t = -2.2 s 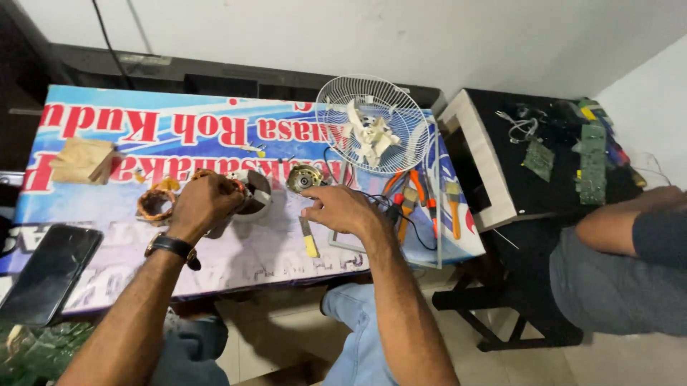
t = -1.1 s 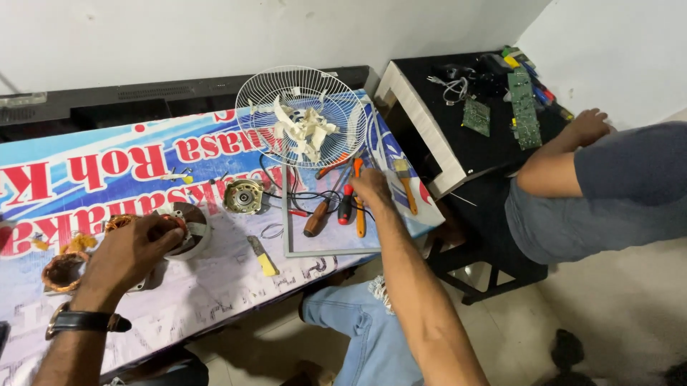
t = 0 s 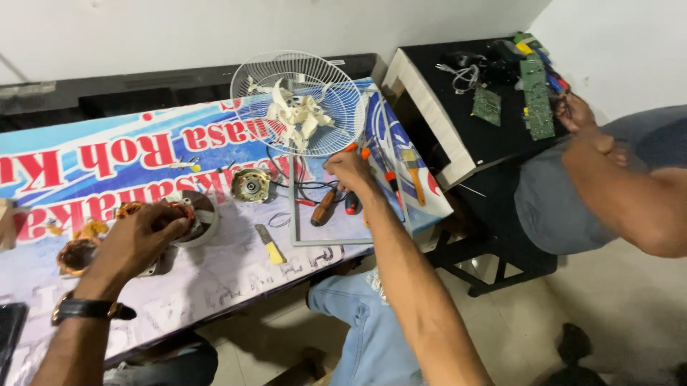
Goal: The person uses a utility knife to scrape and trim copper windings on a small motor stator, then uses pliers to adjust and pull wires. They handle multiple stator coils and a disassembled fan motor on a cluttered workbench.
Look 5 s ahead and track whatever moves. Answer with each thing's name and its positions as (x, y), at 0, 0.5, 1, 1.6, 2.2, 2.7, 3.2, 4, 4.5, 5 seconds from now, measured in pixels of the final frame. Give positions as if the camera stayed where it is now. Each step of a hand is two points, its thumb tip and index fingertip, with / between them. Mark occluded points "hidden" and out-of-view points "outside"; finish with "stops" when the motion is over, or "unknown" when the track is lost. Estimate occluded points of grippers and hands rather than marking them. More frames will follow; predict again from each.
left hand: (182, 222)/(181, 216) (181, 224)/(180, 219) (161, 227)/(163, 220) (153, 228)/(157, 223) (128, 249)/(130, 243) (145, 277)/(136, 284) (190, 306)/(171, 303) (191, 298)/(188, 302) (169, 305)/(172, 300) (197, 315)/(181, 315)
right hand: (330, 167)/(324, 170) (314, 178)/(313, 174) (287, 188)/(285, 183) (229, 300)/(236, 285) (225, 299)/(236, 294) (226, 289)/(232, 276) (234, 312)/(235, 309) (241, 273)/(241, 270) (244, 290)/(240, 292) (255, 283)/(247, 291)

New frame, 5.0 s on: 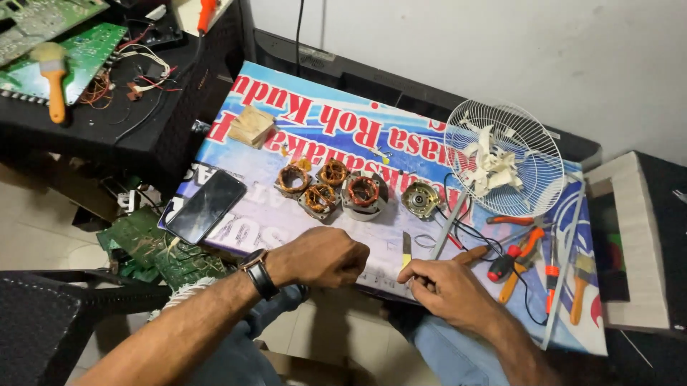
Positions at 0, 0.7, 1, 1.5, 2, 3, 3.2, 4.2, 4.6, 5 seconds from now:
thin strand of wire: hidden hidden hidden outside outside (219, 151) (219, 179) (134, 119) (120, 98) (78, 80)
tangle of red and white wires: (145, 72) (145, 72) (145, 72) (137, 70) (121, 70) (114, 79) (114, 79) (114, 79) (130, 74) (124, 76)
left hand: (360, 276)/(350, 267) (102, 98)/(95, 90) (88, 95)/(84, 72) outside outside (240, 185)/(251, 186) (237, 204)/(248, 203) (132, 117)/(114, 106) (101, 90)/(106, 94) (58, 79)/(62, 76)
right hand: (413, 283)/(401, 285) (423, 250)/(420, 230) (415, 264)/(410, 251) (416, 272)/(407, 265) (419, 278)/(412, 268) (399, 282)/(394, 270) (377, 289)/(371, 280) (376, 281)/(373, 272) (378, 290)/(374, 276) (381, 286)/(379, 273)

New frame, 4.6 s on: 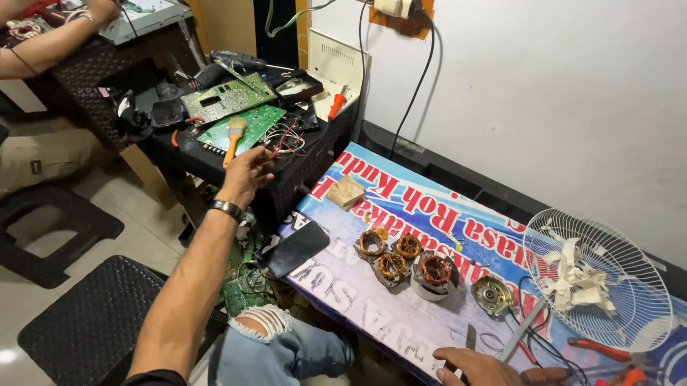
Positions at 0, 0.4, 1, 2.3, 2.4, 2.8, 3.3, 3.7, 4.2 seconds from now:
thin strand of wire: (273, 154) (259, 141) (280, 117) (506, 326) (504, 324) (488, 314) (492, 317) (490, 324) (500, 346)
left hand: (264, 148)/(265, 151) (250, 138)/(251, 137) (261, 107)/(267, 107) (447, 308)/(451, 320) (444, 302)/(448, 313) (440, 288)/(443, 299) (440, 295)/(438, 305) (441, 296)/(442, 304) (442, 313)/(441, 309)
right hand: (436, 366)/(432, 352) (439, 364)/(437, 352) (441, 372)/(438, 358) (605, 341)/(587, 329) (601, 341)/(580, 325) (587, 334)/(556, 313) (594, 337)/(578, 318) (642, 377)/(631, 365) outside

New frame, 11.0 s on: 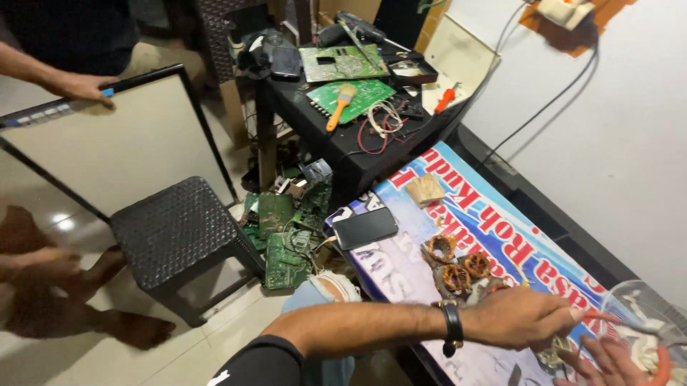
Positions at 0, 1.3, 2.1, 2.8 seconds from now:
red-handled cutting pliers: (638, 338) outside (506, 385) outside
thin strand of wire: hidden (535, 312) (550, 332) (565, 369)
left hand: (577, 310)/(558, 332) (531, 304)/(523, 314) (548, 327)/(541, 334) (561, 369)/(550, 371)
right hand: (663, 360)/(600, 337) outside/(605, 375) (513, 379)/(499, 359) (521, 383)/outside

